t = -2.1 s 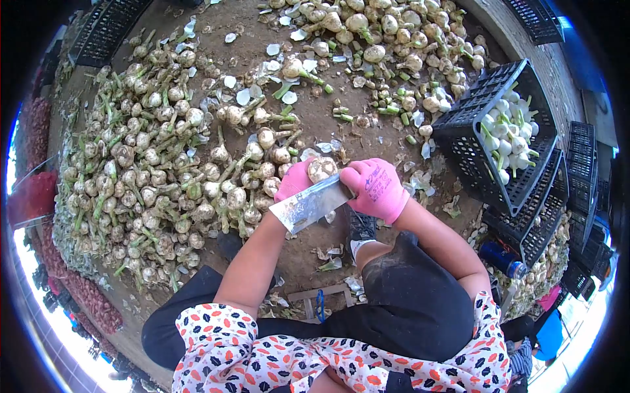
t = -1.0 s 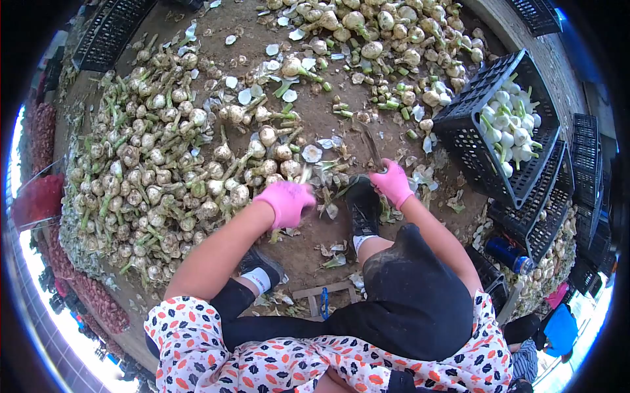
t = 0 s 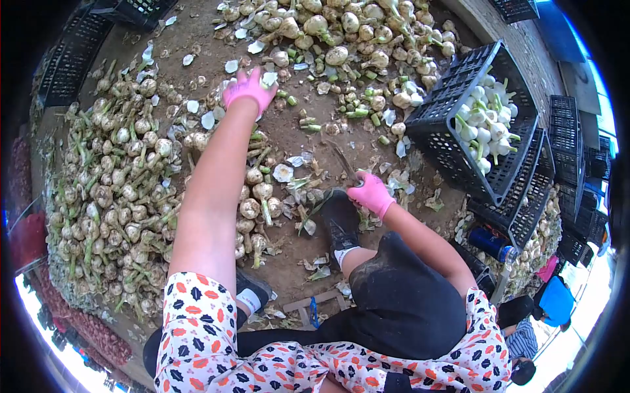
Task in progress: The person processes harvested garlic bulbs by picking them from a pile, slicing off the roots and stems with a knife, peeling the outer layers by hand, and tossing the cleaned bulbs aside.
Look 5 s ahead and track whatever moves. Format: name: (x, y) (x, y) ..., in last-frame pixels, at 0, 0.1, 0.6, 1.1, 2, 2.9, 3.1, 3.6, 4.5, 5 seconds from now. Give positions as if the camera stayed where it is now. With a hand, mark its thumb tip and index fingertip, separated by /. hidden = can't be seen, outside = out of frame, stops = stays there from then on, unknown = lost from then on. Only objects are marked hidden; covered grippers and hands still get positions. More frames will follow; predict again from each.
steel cleaver: (344, 161) (346, 159) (344, 133) (336, 167) (355, 153) (346, 168) (338, 171) (328, 166) (343, 151) (326, 189)
garlic bulb: (254, 86) (260, 91) (316, 176) (293, 186) (299, 212) hidden hidden hidden hidden hidden
garlic bulb: (201, 141) (201, 141) (201, 141) (201, 141) (201, 141) (195, 147) (199, 163) (277, 188) (292, 221) (294, 240)
left hand: (273, 80)/(258, 65) (272, 93)/(260, 82) (323, 197)/(317, 155) (309, 195)/(297, 173) (315, 237)/(312, 214) (203, 147)/(216, 127) (218, 167)/(214, 142) (283, 194)/(290, 183) (308, 240)/(306, 217) (296, 249)/(304, 246)
right hand: (350, 191)/(352, 179) (350, 187)/(352, 178) (327, 174)/(321, 170) (333, 190)/(340, 183) (365, 170)/(372, 164) (346, 192)/(351, 186) (341, 197)/(346, 192) (329, 199)/(331, 194) (355, 172)/(361, 163) (334, 203)/(336, 193)

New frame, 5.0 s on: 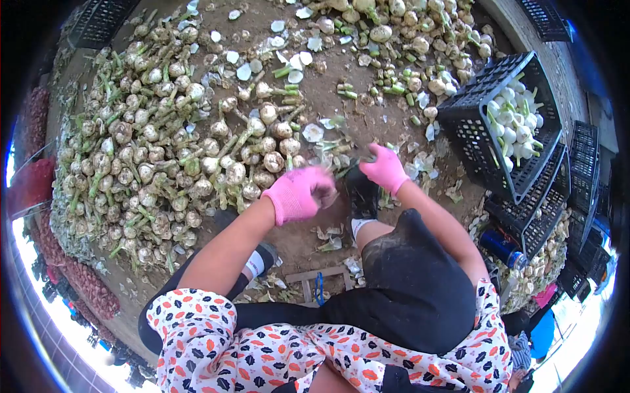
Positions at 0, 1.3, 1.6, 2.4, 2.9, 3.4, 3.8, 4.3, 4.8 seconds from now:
steel cleaver: (356, 152) (368, 122) (319, 184) (367, 128) (377, 136) (367, 140) (364, 110) (328, 183) (375, 117)
garlic bulb: (268, 113) (327, 153) (323, 154) (317, 177) (392, 44) hidden hidden hidden hidden
garlic bulb: (256, 127) (256, 127) (256, 127) (256, 127) (263, 126) (268, 126) (326, 152) (318, 156) (332, 210)
left hand: (320, 201)/(329, 199) (343, 172)/(339, 148) (323, 155)/(335, 156) (322, 187)/(339, 181) (296, 106)/(286, 77) (252, 170)/(236, 149) (329, 176)/(322, 126) (322, 154)/(331, 150) (330, 217)/(342, 190)
right hand: (362, 167)/(365, 158) (352, 155)/(350, 153) (355, 177)/(356, 160) (367, 156)/(372, 153) (373, 162)/(375, 157) (362, 170)/(362, 165) (346, 150)/(336, 152) (353, 177)/(358, 165) (395, 154)/(398, 144)

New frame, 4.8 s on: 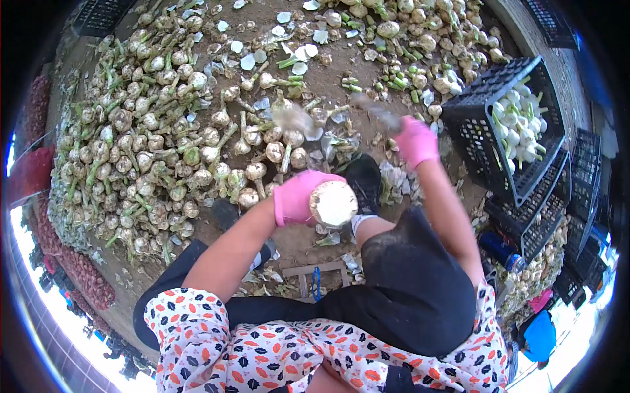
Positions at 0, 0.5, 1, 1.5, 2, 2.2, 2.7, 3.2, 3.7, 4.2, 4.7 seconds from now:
steel cleaver: (379, 112) (375, 126) (386, 123) (378, 133) (328, 148) (306, 173) (337, 137) (379, 119) (384, 131) (370, 134) (322, 159)
garlic bulb: (333, 203) (317, 174) (377, 30) hidden hidden hidden hidden hidden hidden hidden hidden
garlic bulb: (198, 81) (198, 81) (198, 81) (198, 81) (286, 122) (311, 134) (316, 160) (314, 161) (434, 17) hidden hidden
garlic bulb: hidden hidden hidden hidden hidden hidden hidden hidden hidden (253, 136) (296, 132)
left hand: (330, 211)/(344, 184) (323, 192)/(339, 180) (318, 99)/(301, 49) (210, 90)/(188, 79) (299, 130)/(295, 114) (313, 129)/(321, 126) (326, 177)/(331, 152) (316, 181)/(335, 176) (291, 81)/(294, 52) (264, 143)/(268, 116) (312, 143)/(305, 131)
right hand: (398, 150)/(401, 140) (371, 154)/(374, 149) (379, 150)/(383, 145) (372, 159)/(374, 157) (351, 153)/(356, 139) (345, 170)/(346, 149) (376, 142)/(382, 133) (369, 151)/(372, 145) (378, 154)/(381, 149) (369, 159)/(371, 156) (351, 162)/(355, 148)

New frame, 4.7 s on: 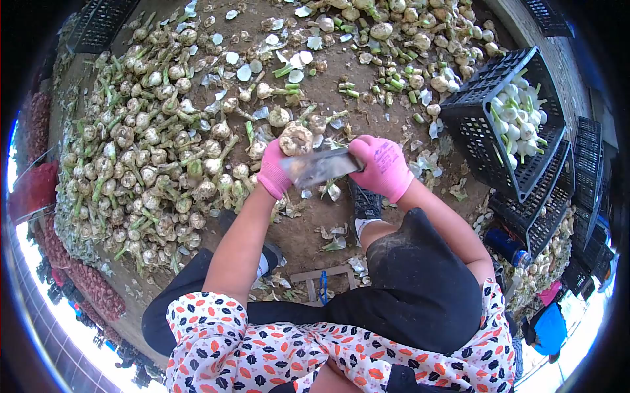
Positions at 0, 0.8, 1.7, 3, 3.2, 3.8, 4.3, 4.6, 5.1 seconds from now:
steel cleaver: (322, 167) (394, 130) (375, 135) (393, 108) (378, 135) (376, 130) (369, 137) (362, 132) (308, 174)
garlic bulb: (295, 141) (326, 160) hidden hidden hidden hidden hidden hidden hidden
garlic bulb: hidden hidden hidden (325, 184) (333, 161) (318, 129) hidden hidden hidden
garlic bulb: (279, 117) (279, 117) (279, 117) (279, 117) (279, 117) (270, 115) (264, 113) (287, 113) (317, 141)
left hand: (311, 152)/(305, 140) (332, 186)/(334, 161) (214, 119)/(207, 107) (338, 200)/(338, 180) (335, 183)/(340, 157) (313, 158)/(315, 125) (267, 133)/(264, 102) (302, 126)/(287, 102) (327, 150)/(323, 140)
right hand: (351, 169)/(354, 154) (392, 140)/(398, 131) (374, 162)/(375, 157) (397, 131)/(404, 125) (379, 141)/(386, 135) (376, 158)/(380, 145) (370, 163)/(375, 155) (367, 154)/(373, 147) (349, 172)/(348, 152)

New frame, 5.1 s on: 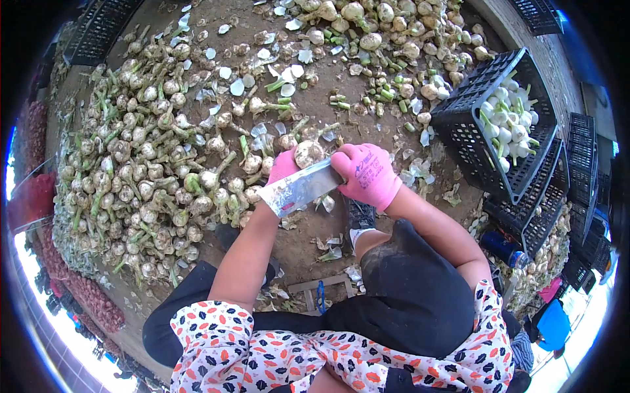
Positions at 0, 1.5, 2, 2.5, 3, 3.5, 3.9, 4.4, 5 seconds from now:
steel cleaver: (301, 188) (356, 151) (319, 173) (321, 162) (358, 147) (367, 142) (361, 151) (362, 123) (314, 191)
garlic bulb: (252, 163) (253, 164) (288, 156) (315, 192) (313, 183) hidden hidden hidden hidden
garlic bulb: hidden hidden hidden hidden hidden hidden (201, 187) (328, 161) (311, 164)
left hand: (320, 163)/(315, 153) (241, 175)/(256, 153) (288, 153)/(299, 149) (327, 209)/(332, 192) (315, 198)/(330, 194) (247, 115)/(256, 94) (212, 193)/(219, 177) (330, 159)/(316, 151) (322, 182)/(318, 171)
right hand: (341, 184)/(340, 165) (362, 172)/(367, 165) (343, 177)/(348, 165) (358, 160)/(362, 150) (356, 171)/(362, 163) (364, 167)/(369, 163) (363, 173)/(368, 167) (345, 161)/(339, 162) (347, 187)/(348, 171)

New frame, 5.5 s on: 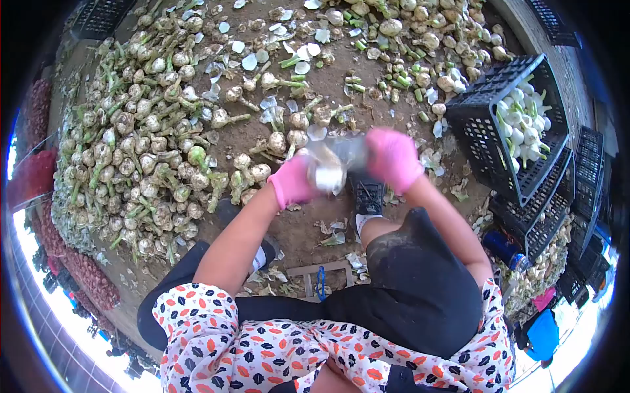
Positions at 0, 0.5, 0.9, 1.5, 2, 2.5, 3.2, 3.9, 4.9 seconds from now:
steel cleaver: (340, 153) (374, 123) (380, 127) (372, 137) (377, 99) (342, 157) (403, 112) (359, 131) (393, 123)
garlic bulb: (327, 176) (332, 164) (321, 184) hidden hidden hidden hidden hidden hidden
garlic bulb: (219, 118) (219, 118) (219, 118) (216, 113) (345, 135) (328, 135) (325, 154) (343, 170) hidden
left hand: (334, 196)/(340, 179) (337, 182)/(345, 153) (307, 203)/(324, 201) (229, 112)/(206, 115) (342, 155)/(347, 124) (343, 147)/(344, 143) (344, 163)/(342, 152) (340, 188)/(360, 188) (323, 136)/(325, 124)
right hand: (380, 150)/(381, 141) (379, 145)/(385, 141) (382, 147)/(388, 136) (373, 157)/(379, 152) (352, 134)/(351, 132) (364, 159)/(370, 144) (406, 132)/(412, 127) (372, 153)/(376, 145) (394, 149)/(404, 143)

